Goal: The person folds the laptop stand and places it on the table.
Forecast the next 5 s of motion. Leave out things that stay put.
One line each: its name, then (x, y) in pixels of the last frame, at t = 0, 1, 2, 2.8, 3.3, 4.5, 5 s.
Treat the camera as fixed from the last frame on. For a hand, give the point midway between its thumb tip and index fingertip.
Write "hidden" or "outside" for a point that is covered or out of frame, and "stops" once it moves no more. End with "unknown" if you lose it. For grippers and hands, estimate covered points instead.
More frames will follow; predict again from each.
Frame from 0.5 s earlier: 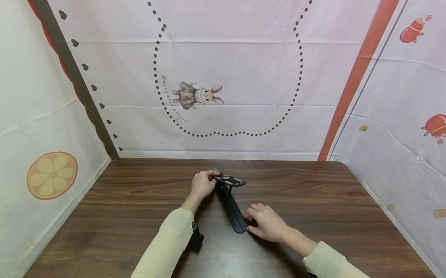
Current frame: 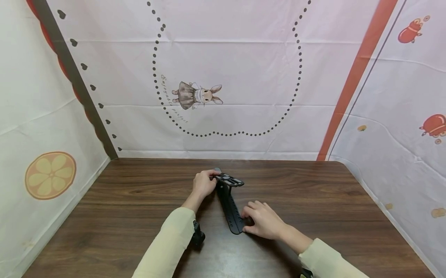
left hand: (215, 175) (214, 177) (220, 175) (223, 174) (222, 173) (221, 184) (222, 187)
right hand: (240, 225) (235, 225) (236, 223) (232, 223) (231, 223) (238, 205) (237, 191)

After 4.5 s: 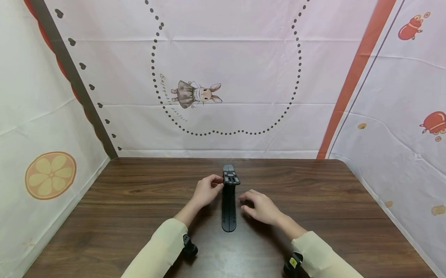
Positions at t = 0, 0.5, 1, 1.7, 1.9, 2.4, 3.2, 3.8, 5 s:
right hand: (238, 204) (236, 190) (232, 190) (232, 187) (232, 187) (233, 184) (232, 183) (232, 181) (234, 177)

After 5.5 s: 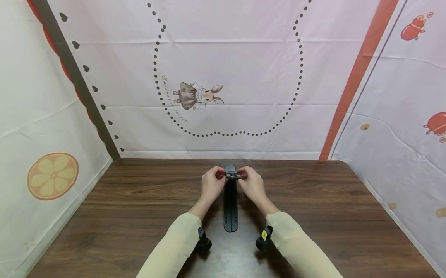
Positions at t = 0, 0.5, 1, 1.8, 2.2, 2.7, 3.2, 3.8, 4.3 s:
left hand: (224, 175) (224, 175) (223, 179) (223, 186) (223, 188) (223, 190) (222, 192) stops
right hand: (236, 175) (236, 177) (234, 181) (234, 187) (234, 189) (234, 191) (234, 193) stops

